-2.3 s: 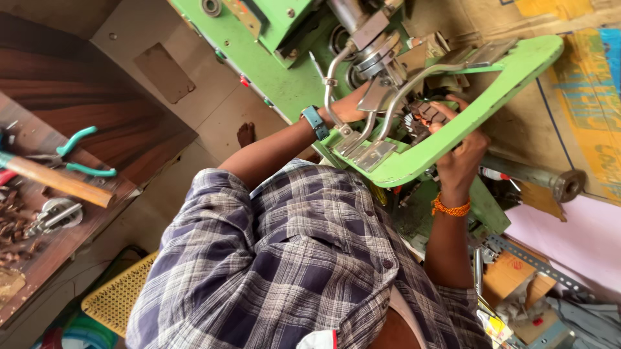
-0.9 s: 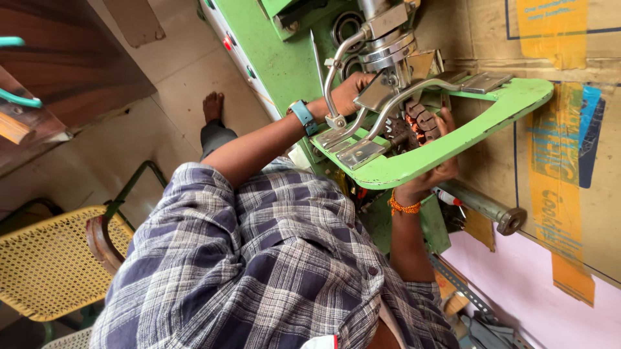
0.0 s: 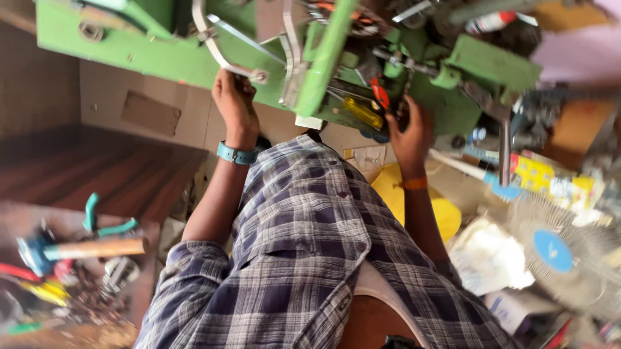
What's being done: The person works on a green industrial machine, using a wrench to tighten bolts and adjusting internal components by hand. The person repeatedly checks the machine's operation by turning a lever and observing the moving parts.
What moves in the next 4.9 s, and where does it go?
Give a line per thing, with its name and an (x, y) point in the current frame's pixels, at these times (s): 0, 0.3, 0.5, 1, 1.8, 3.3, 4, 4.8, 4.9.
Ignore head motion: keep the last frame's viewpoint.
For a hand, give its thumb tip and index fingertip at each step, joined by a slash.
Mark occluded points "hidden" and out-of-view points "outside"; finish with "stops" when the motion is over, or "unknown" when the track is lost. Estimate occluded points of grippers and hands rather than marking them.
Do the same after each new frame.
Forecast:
slotted stator with copper windings: (344, 15) (344, 15) (344, 15) (344, 15) (344, 15) (344, 15) outside stops
red-handled paintbrush: (375, 85) (383, 88) (389, 92) (426, 127) (430, 103) (434, 72) stops
curved steel winding arm: (207, 36) (207, 36) (207, 36) (207, 36) (207, 36) (207, 36) outside outside outside
left hand: (221, 61)/(236, 72) (258, 46)/(271, 62) (261, 51)/(272, 65) (268, 53)/(279, 54) (234, 67)/(242, 61) outside outside/(237, 4) outside/(233, 7) outside
right hand: (390, 117)/(407, 98) (389, 115)/(403, 95) (404, 121)/(413, 104) (434, 165)/(439, 149) (460, 136)/(469, 128) outside outside outside outside

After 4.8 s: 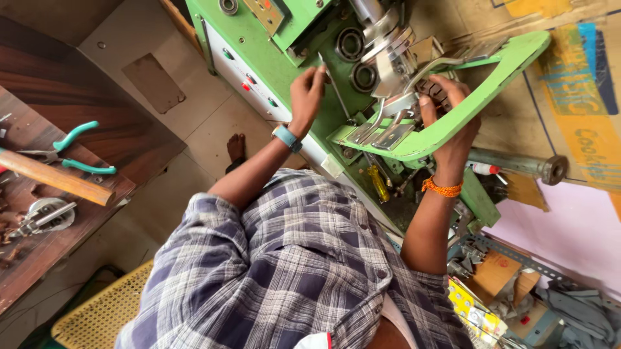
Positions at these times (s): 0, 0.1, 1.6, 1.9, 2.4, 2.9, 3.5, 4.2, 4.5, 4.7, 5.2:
slotted stator with copper windings: (436, 98) (435, 99) (433, 97) (433, 95) (434, 92) (439, 93) (425, 89) (433, 96) (428, 93) (421, 96) (421, 112)
curved steel winding arm: (396, 50) (362, 66) hidden (349, 55) (354, 65) (347, 69) (334, 63) stops
left hand: (327, 61)/(331, 79) (317, 55)/(331, 64) (418, 31)/(417, 21) (376, 96)/(363, 87) (357, 140)/(366, 120) (359, 134)/(371, 98) (198, 86)/(223, 88) (212, 63)/(221, 54) (208, 58)/(220, 50) (202, 58)/(217, 50) (241, 73)/(253, 80)
right hand: (425, 97)/(436, 80) (427, 99)/(435, 80) (424, 106)/(433, 74) (423, 109)/(432, 78) (424, 91)/(431, 75) (429, 91)/(437, 81) (415, 88)/(423, 77) (422, 103)/(429, 88) (420, 91)/(428, 83) (414, 97)/(427, 78) (488, 136)/(461, 120)

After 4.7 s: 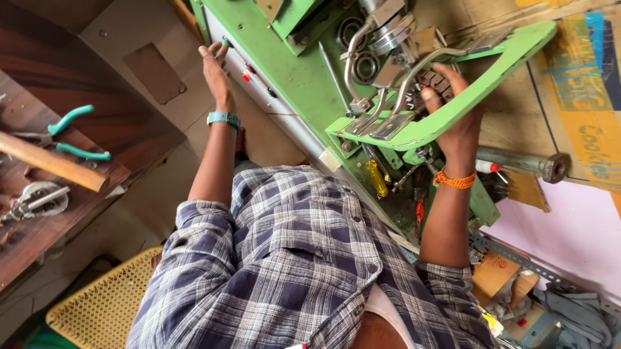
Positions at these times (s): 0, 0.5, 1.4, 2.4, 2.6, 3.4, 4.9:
slotted stator with copper windings: (434, 88) (432, 105) (432, 105) (432, 105) (432, 105) (432, 105) (443, 94)
curved steel winding arm: (349, 57) (349, 57) (378, 60) (362, 44) (360, 41) (341, 40) (338, 36)
steel lever handle: hidden (459, 254) (459, 254) (462, 261) (457, 267) (479, 259) (479, 259)
left hand: (203, 49)/(218, 41) (247, 65)/(259, 73) (364, 142)/(388, 122) (364, 143)/(379, 109) (362, 140)/(375, 105) (359, 143)/(367, 104) (350, 105)/(363, 82)
right hand: (428, 90)/(440, 70) (500, 129)/(471, 113) (500, 195)/(483, 186) (473, 291)/(466, 286) (466, 284)/(458, 281) (487, 234)/(486, 227) (420, 103)/(432, 98)

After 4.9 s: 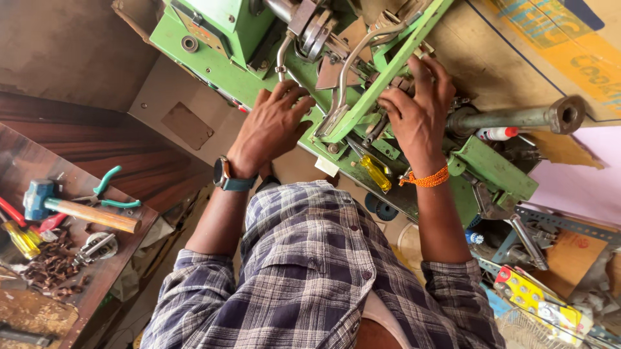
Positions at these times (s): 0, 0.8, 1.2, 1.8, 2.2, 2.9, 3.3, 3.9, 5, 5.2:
slotted stator with copper windings: (402, 85) (400, 100) (395, 93) (401, 103) (400, 101) (403, 104) (401, 104) (399, 104) (393, 100) (393, 97)
left hand: (310, 123)/(314, 100) (315, 131)/(327, 111) (327, 129)/(332, 106) (389, 90)/(398, 70) (378, 91)/(394, 71) (379, 90)/(395, 75) (372, 91)/(391, 76) (380, 90)/(393, 75) (383, 87)/(408, 49) (382, 90)/(410, 56)
right hand: (380, 101)/(385, 94) (422, 65)/(432, 63) (397, 98)/(405, 86) (411, 74)/(420, 74) (405, 75)/(418, 77) (415, 77)/(417, 76) (404, 98)/(417, 85) (402, 84)/(416, 84) (391, 100)/(384, 71) (396, 98)/(401, 87)

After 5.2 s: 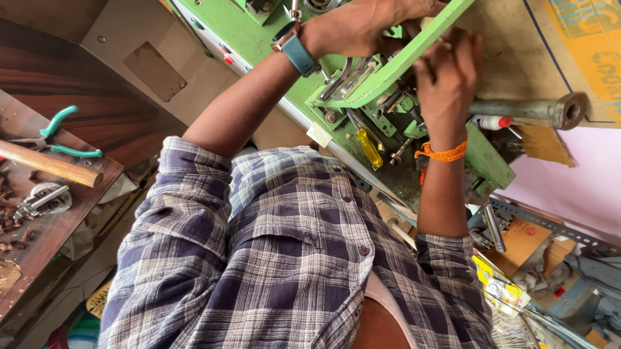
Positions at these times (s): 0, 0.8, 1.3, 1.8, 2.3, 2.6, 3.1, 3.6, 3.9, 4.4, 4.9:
slotted stator with copper windings: (415, 60) (421, 68) (426, 63) (427, 66) (427, 66) (425, 62) (438, 67) (444, 73) (434, 80) (421, 79) (418, 81)
left hand: (405, 50)/(448, 11) (400, 47)/(420, 22) (397, 24)/(417, 4) (252, 31)/(257, 31) (364, 62)/(368, 29) (404, 62)/(395, 55) (402, 69)/(407, 26) (399, 79)/(406, 38) (384, 68)/(397, 44) (333, 37)/(344, 14) (342, 33)/outside
right hand: (418, 62)/(430, 49) (451, 91)/(457, 91) (404, 138)/(397, 123) (411, 150)/(398, 151) (470, 71)/(481, 42) (432, 55)/(440, 33) (436, 46)/(446, 37) (435, 44)/(444, 35) (431, 53)/(440, 37) (430, 63)/(438, 43) (437, 70)/(440, 53)

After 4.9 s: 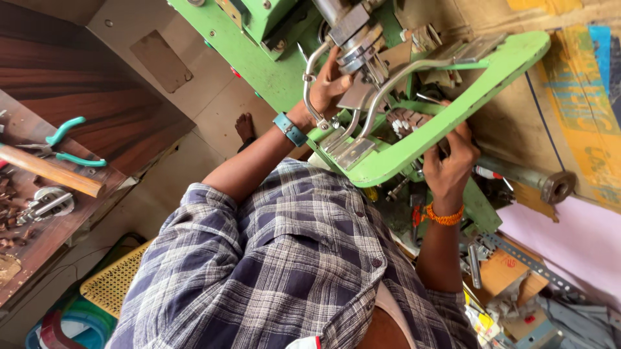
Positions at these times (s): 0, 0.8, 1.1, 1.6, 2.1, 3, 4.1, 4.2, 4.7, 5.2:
slotted stator with copper windings: (412, 125) (426, 134) stops
metal winding guide with plates: (372, 78) (371, 58) (379, 87) (391, 246) (406, 254) (417, 229) (417, 229) (417, 229) (437, 238) (430, 232)
small metal wrench: hidden hidden hidden hidden hidden hidden hidden hidden (432, 267) (402, 254)
left hand: (346, 84)/(345, 43) (359, 50)/(368, 46) (341, 81)/(347, 75) (346, 222)/(354, 205) (376, 213)/(372, 222) (344, 192)/(342, 185) (370, 208)/(368, 198) (378, 221)/(376, 209) (416, 233)/(430, 224) (410, 226)/(426, 218)
right hand: (428, 131)/(431, 116) (478, 204)/(465, 186) (469, 241)/(454, 232) (370, 266)/(379, 244) (384, 248)/(399, 232) (394, 121)/(413, 107) (405, 129)/(400, 115) (410, 132)/(414, 122) (430, 269)/(431, 265) (405, 252)/(414, 240)

